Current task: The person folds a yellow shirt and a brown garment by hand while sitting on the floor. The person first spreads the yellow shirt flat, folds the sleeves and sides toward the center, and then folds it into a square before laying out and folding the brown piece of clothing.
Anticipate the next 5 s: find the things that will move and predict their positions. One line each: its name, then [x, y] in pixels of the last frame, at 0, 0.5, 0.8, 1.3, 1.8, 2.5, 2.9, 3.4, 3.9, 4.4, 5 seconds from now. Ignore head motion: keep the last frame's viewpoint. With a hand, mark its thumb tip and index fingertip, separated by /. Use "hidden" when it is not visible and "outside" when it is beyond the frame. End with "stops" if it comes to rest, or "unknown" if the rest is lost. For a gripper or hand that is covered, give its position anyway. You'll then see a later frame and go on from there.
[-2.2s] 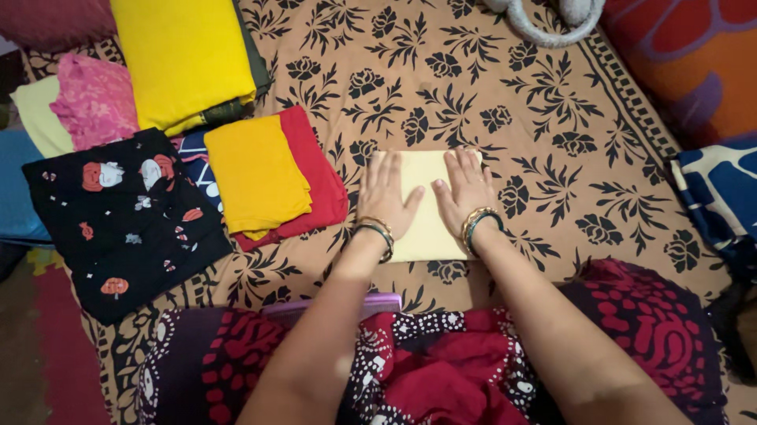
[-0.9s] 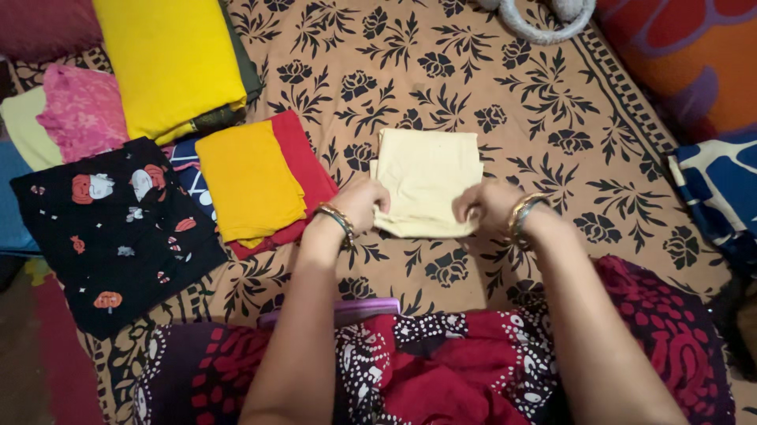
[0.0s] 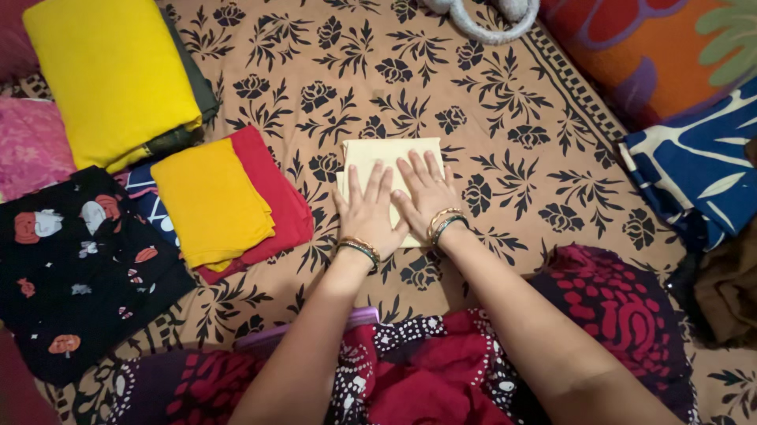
pale yellow shirt: [394, 191] [398, 191] [398, 192] [404, 190] [408, 183] [404, 181] [409, 173] [419, 167] [431, 179] [429, 178] [396, 173]
left hand: [406, 219]/[385, 168] [395, 193]/[362, 157] [393, 194]/[345, 165] [372, 185]/[359, 194] [360, 171]/[374, 162] [353, 171]/[382, 160] [369, 174]/[391, 160] [440, 183]/[426, 147] [470, 222]/[454, 161] [387, 176]/[400, 168] [356, 163]/[362, 155]
right hand: [396, 193]/[404, 157] [416, 179]/[430, 143] [425, 170]/[448, 141] [420, 181]/[431, 186] [440, 179]/[423, 167] [439, 176]/[419, 165] [441, 174]/[428, 149] [455, 162]/[419, 144] [472, 169]/[425, 154] [475, 146]/[419, 142] [426, 177]/[413, 163]

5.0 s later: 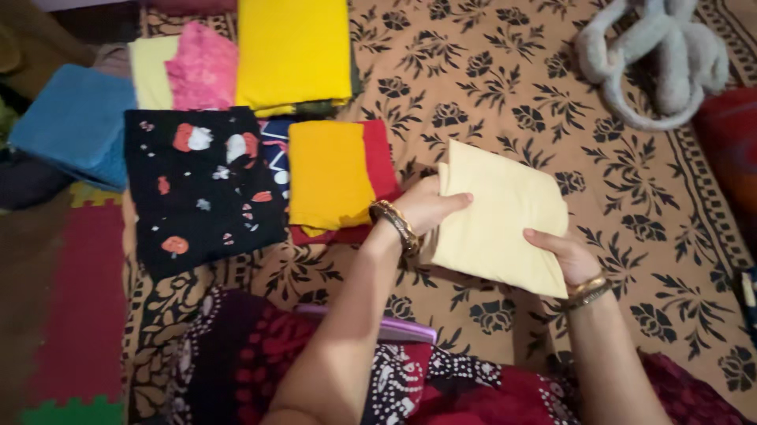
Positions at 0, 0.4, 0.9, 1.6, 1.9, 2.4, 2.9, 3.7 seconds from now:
pale yellow shirt: [500, 218] [456, 161] [353, 164] [339, 164] [336, 149] [203, 89] [195, 165] [195, 165]
folded mustard yellow cloth: [330, 174] [330, 174] [330, 174] [262, 183] [233, 188] [184, 195] [207, 234] [207, 234]
left hand: [470, 196]/[474, 190] [374, 144]/[367, 118] [311, 157]/[273, 131] [335, 193]/[293, 151] [281, 131]/[242, 110] [28, 164]/[4, 165] [97, 218]/[106, 181] [141, 192]/[156, 135]
right hand: [528, 232]/[513, 214] [472, 176]/[464, 155] [353, 172]/[348, 170] [333, 162]/[332, 172] [343, 157]/[334, 159] [193, 108]/[185, 117] [189, 141]/[178, 83] [627, 309]/[626, 280]

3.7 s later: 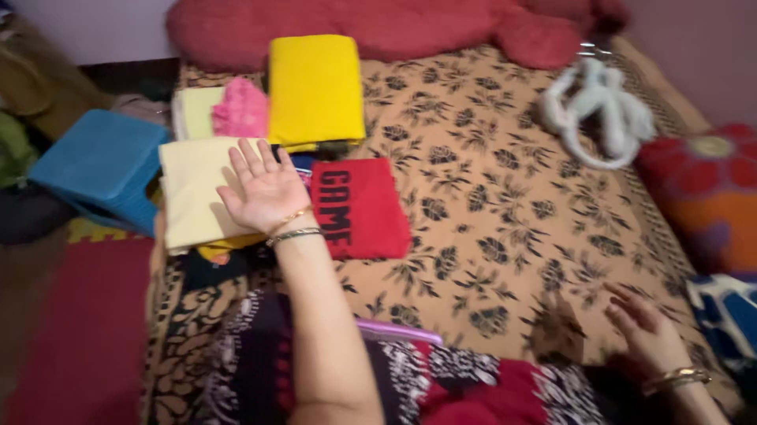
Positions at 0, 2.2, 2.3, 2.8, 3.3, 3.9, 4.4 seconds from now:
brown garment with black lace: hidden outside [705, 242] [601, 304] [574, 297] [579, 295] [572, 293]
left hand: [216, 189]/[233, 146] [425, 241]/[446, 234] [431, 245]/[453, 238] [415, 241]/[445, 228] [351, 224]/[371, 205] [370, 236]/[387, 228] [408, 246]/[419, 238]
right hand: [610, 309]/[606, 286] [745, 229]/[731, 222] [553, 231]/[539, 230] [598, 304]/[610, 281] [604, 318]/[623, 314] [586, 323]/[593, 327] [588, 328]/[591, 323]

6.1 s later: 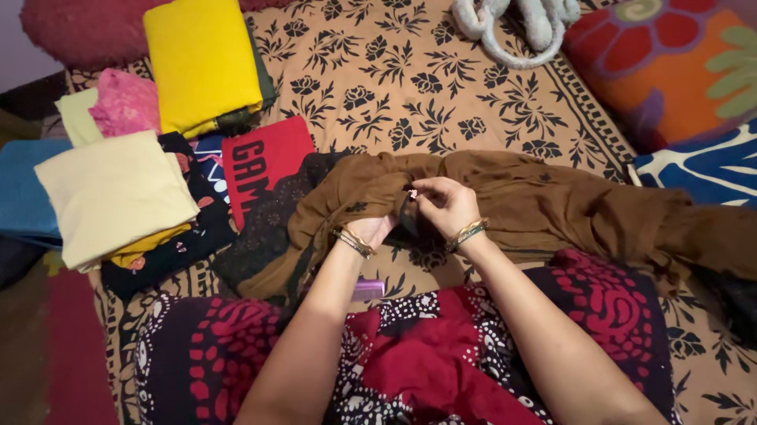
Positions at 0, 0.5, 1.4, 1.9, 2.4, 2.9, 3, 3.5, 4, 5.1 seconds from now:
brown garment with black lace: [491, 198] [486, 197] [492, 193] [501, 194] [489, 206] [508, 203] [508, 205] [510, 200] [502, 199] [501, 197]
left hand: [390, 185]/[400, 178] [393, 188]/[404, 183] [395, 188]/[405, 184] [393, 187]/[400, 184] [359, 170]/[360, 167] [357, 171]/[362, 166] [356, 170]/[362, 166] [364, 171]/[367, 167] [365, 171]/[368, 166] [373, 197]/[369, 182]
right hand: [420, 197]/[416, 184] [413, 196]/[411, 184] [425, 201]/[419, 200] [444, 180]/[438, 179] [559, 130]/[553, 122] [679, 174]/[683, 172] [670, 176]/[671, 176] [679, 177]/[685, 174] [679, 174]/[671, 174] outside

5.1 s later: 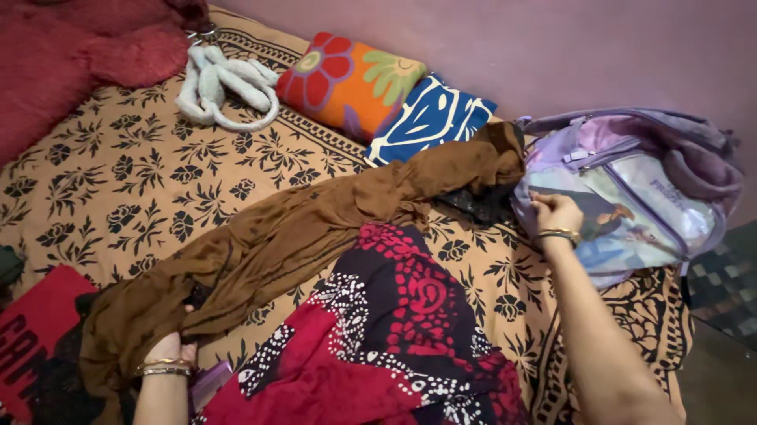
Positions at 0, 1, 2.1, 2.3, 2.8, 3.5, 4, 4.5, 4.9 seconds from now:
brown garment with black lace: [302, 236] [300, 230] [302, 230] [300, 230] [299, 235] [302, 232] [287, 243] [212, 177] outside
left hand: [183, 305]/[173, 295] [177, 301]/[170, 294] [177, 305]/[169, 298] [176, 311]/[165, 304] [176, 316]/[168, 308] [180, 311]/[176, 306] [163, 288]/[152, 273] [9, 112]/[3, 90] outside
right hand: [537, 201]/[541, 197] [527, 205]/[534, 194] [510, 171]/[511, 170] [468, 133]/[470, 130] [439, 138]/[440, 143] [452, 124]/[457, 131] [416, 193]/[424, 186] outside [230, 8]/[227, 15]

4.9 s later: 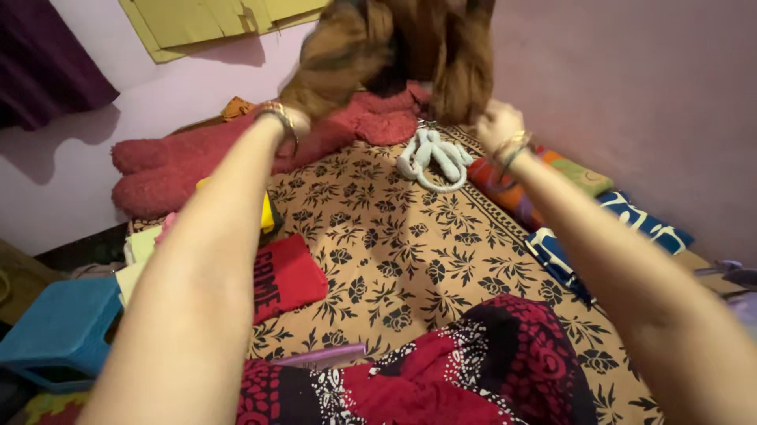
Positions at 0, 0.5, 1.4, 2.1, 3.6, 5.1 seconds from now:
brown garment with black lace: [396, 47] [377, 187] [373, 243] [356, 238] [345, 260] [366, 253]
left hand: [298, 125]/[288, 124] [392, 256]/[383, 230] [361, 327]/[360, 311] [319, 299]/[321, 301] [225, 299]/[221, 289] [331, 279]/[328, 269]
right hand: [488, 115]/[483, 119] [387, 204]/[395, 213] [387, 316]/[394, 286] [444, 257]/[443, 254] [508, 236]/[504, 226] [433, 272]/[430, 251]

